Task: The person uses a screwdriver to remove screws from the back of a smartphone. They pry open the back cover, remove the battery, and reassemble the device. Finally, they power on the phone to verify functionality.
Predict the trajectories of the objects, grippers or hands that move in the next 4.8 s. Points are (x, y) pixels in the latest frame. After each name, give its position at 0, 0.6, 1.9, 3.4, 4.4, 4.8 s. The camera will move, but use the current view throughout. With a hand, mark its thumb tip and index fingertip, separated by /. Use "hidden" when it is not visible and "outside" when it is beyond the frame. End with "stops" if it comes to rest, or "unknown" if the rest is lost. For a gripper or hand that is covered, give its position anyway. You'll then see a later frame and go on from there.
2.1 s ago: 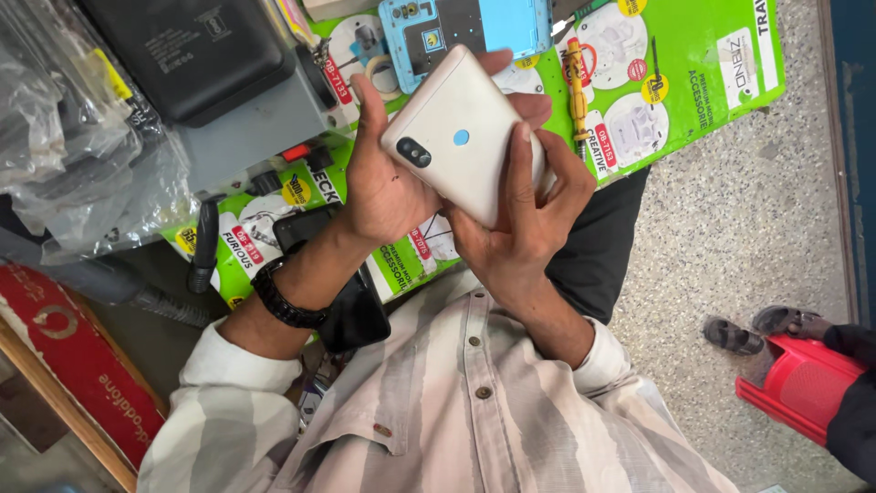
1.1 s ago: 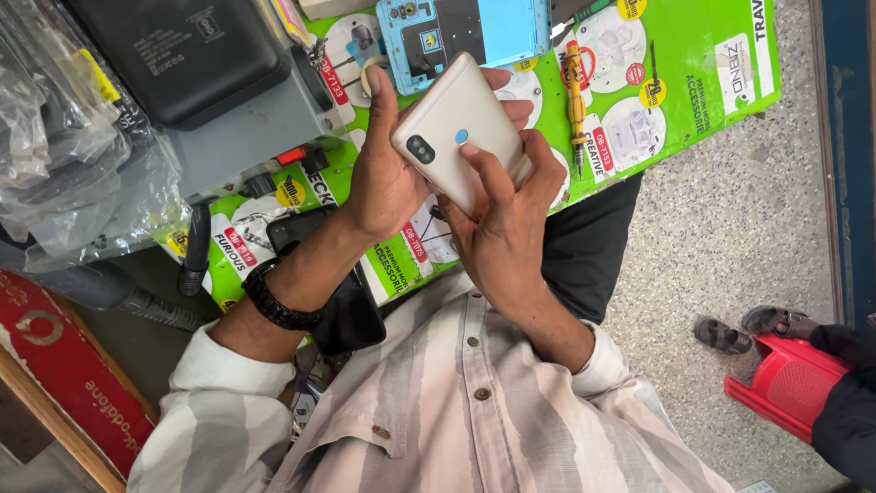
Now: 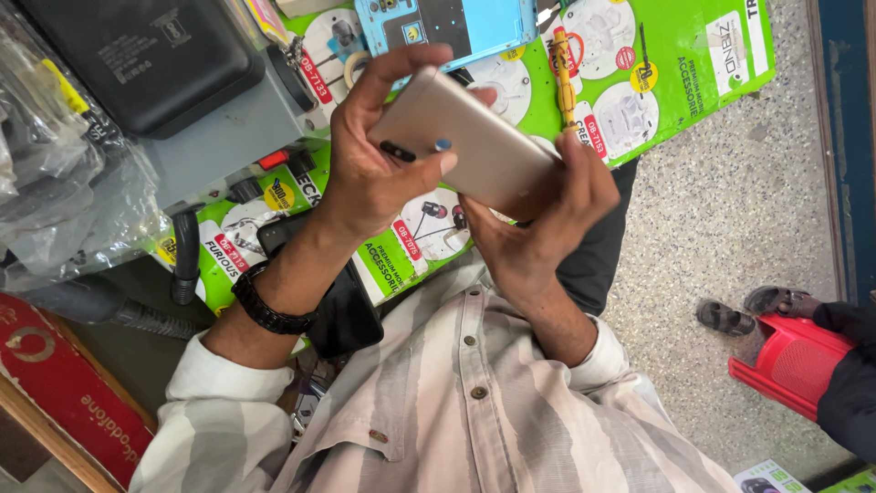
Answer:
gold and white smartphone: (468, 145) (468, 195) (482, 202) (451, 173) (455, 177) (449, 173)
left hand: (449, 159)/(439, 72) (450, 234)/(429, 204) (451, 253)/(440, 217) (435, 90)/(460, 87) (477, 184)/(438, 142) (475, 170)/(434, 139)
right hand: (463, 178)/(575, 146) (489, 203)/(556, 195) (487, 246)/(542, 215) (500, 159)/(421, 174) (438, 241)/(436, 186) (485, 213)/(440, 189)

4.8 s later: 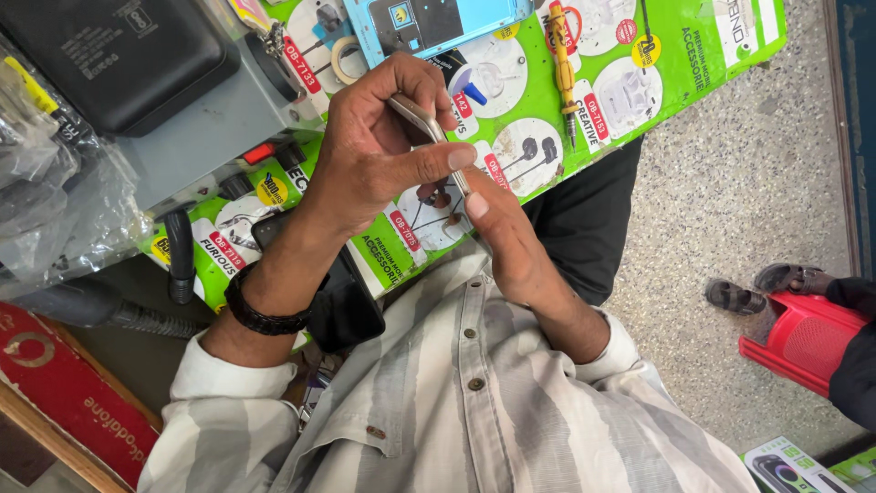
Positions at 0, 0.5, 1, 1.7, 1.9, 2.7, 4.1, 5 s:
gold and white smartphone: (441, 162) (464, 150) (461, 157) (466, 179) (467, 178) (465, 179) (460, 171) (456, 165)
left hand: (467, 159)/(423, 126) (402, 62)/(445, 54) (387, 58)/(453, 63) (371, 74)/(452, 96) (380, 73)/(451, 100) (457, 121)/(447, 105) (471, 148)/(433, 116) (460, 136)/(423, 112)
right hand: (479, 203)/(434, 178) (524, 133)/(428, 147) (519, 134)/(429, 148) (521, 157)/(431, 169) (528, 160)/(432, 170) (525, 178)/(454, 165) (503, 199)/(458, 174) (482, 194)/(487, 168)

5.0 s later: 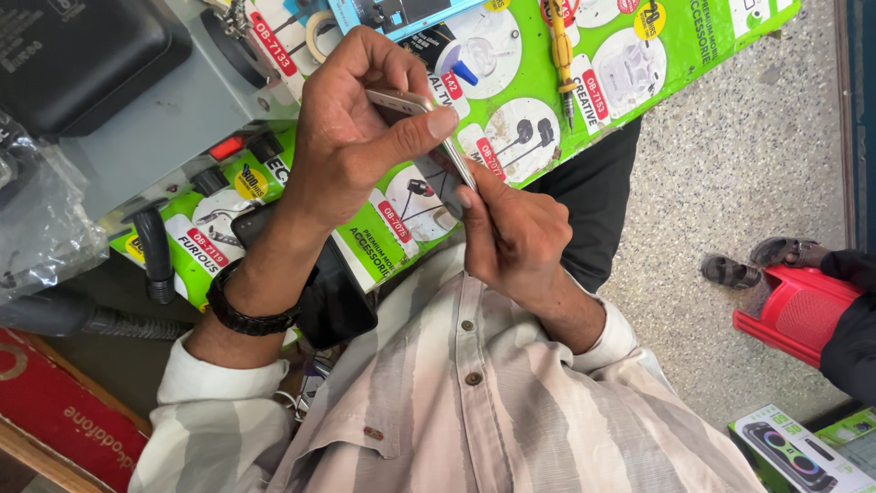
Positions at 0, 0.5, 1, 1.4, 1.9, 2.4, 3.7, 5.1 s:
gold and white smartphone: (435, 153) (425, 140) (425, 155) (431, 159) (436, 156) (448, 178) (438, 129) (395, 147)
left hand: (439, 122)/(397, 97) (417, 99)/(384, 83) (439, 99)/(400, 84) (449, 108)/(407, 91) (388, 70)/(427, 69) (367, 79)/(433, 82) (363, 129)/(389, 84) (215, 50)/(350, 42)
right hand: (466, 183)/(469, 156) (460, 181)/(460, 145) (480, 151)/(409, 153) (483, 147)/(414, 170) (499, 139)/(423, 143) (490, 138)/(417, 188) (435, 192)/(473, 125) (397, 214)/(460, 112)

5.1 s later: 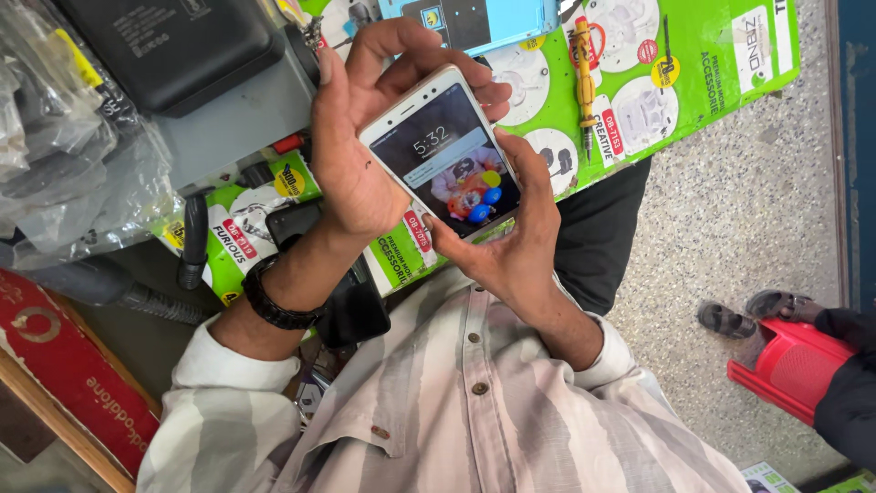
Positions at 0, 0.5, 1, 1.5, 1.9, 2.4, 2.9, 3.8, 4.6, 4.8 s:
gold and white smartphone: (448, 159) (447, 167) (461, 179) (456, 177) (471, 174) (524, 197) (517, 204) (530, 169) (523, 161) (522, 159)
left hand: (317, 59)/(428, 64) (316, 65)/(462, 96) (454, 180)/(490, 129) (436, 177)/(482, 125) (463, 197)/(502, 121) (521, 215)/(529, 193) (519, 226)/(535, 177) (513, 202)/(524, 151) (518, 195)/(513, 179) (519, 194)/(514, 177)
right hand: (434, 223)/(505, 135) (434, 220)/(506, 149) (437, 221)/(525, 168) (434, 224)/(522, 165) (443, 222)/(539, 168) (539, 220)/(576, 161) (521, 221)/(539, 182) (525, 194)/(554, 173) (549, 216)/(537, 187) (566, 215)/(536, 184)

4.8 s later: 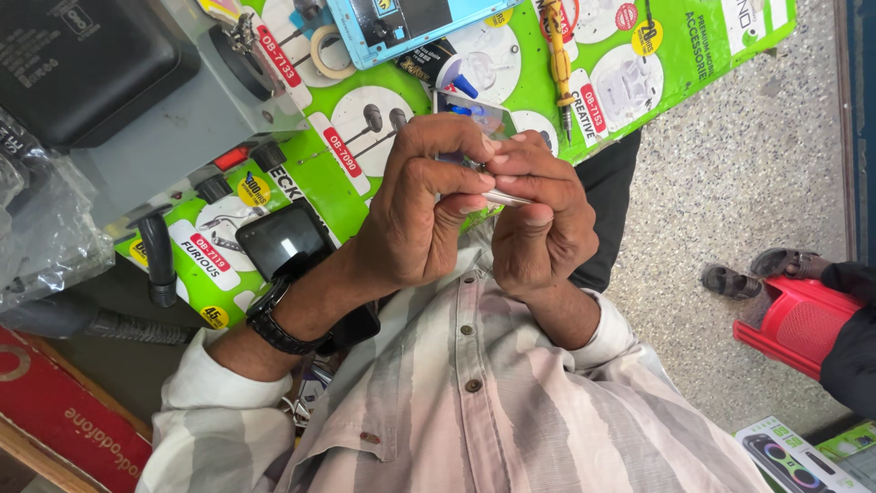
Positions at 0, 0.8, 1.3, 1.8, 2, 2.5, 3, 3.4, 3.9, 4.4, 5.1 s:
gold and white smartphone: (487, 156) (484, 142) (445, 121) (454, 148) (447, 147) (445, 154) (444, 158) (441, 157) (440, 166) (418, 185) (395, 203)
left hand: (486, 195)/(479, 178) (436, 170)/(448, 144) (391, 117)/(396, 49) (408, 93)/(425, 50) (402, 89)/(421, 40) (388, 96)/(419, 66) (392, 85)/(422, 58) (363, 64)/(421, 60) (353, 59)/(442, 69) (316, 44)/(461, 89) (286, 59)/(441, 140)
right hand: (539, 215)/(507, 180) (543, 230)/(545, 134) (444, 209)/(457, 113) (506, 120)/(425, 143) (502, 125)/(413, 138) (499, 130)/(412, 143) (502, 133)/(409, 154) (503, 137)/(411, 144) (506, 146)/(411, 157) (488, 161)/(386, 190) (475, 169)/(363, 192)

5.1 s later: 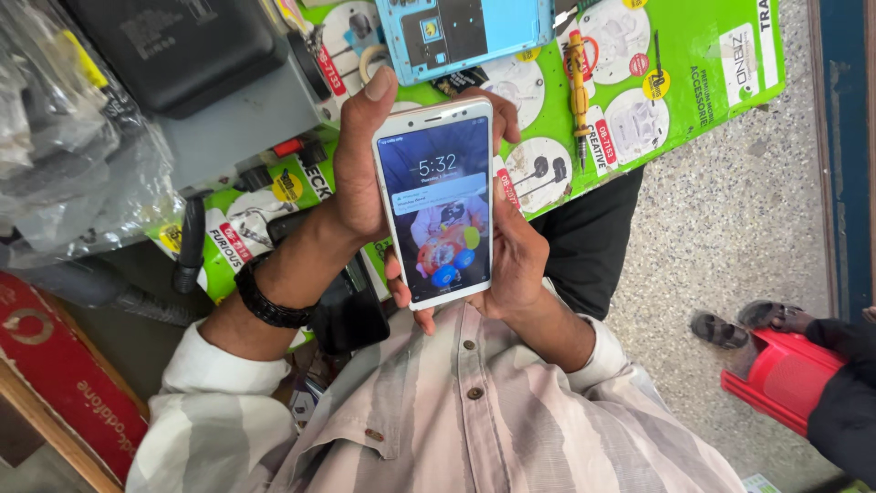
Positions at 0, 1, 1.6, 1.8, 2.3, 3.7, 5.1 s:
left hand: (371, 67)/(485, 151) (380, 72)/(482, 163) (368, 62)/(487, 116) (373, 60)/(481, 114) (372, 59)/(492, 120) (399, 68)/(495, 157) (406, 65)/(483, 108)
right hand: (510, 181)/(405, 194) (509, 185)/(408, 197) (521, 176)/(427, 172) (521, 188)/(433, 176) (520, 187)/(458, 161) (521, 179)/(427, 181) (518, 174)/(459, 177)

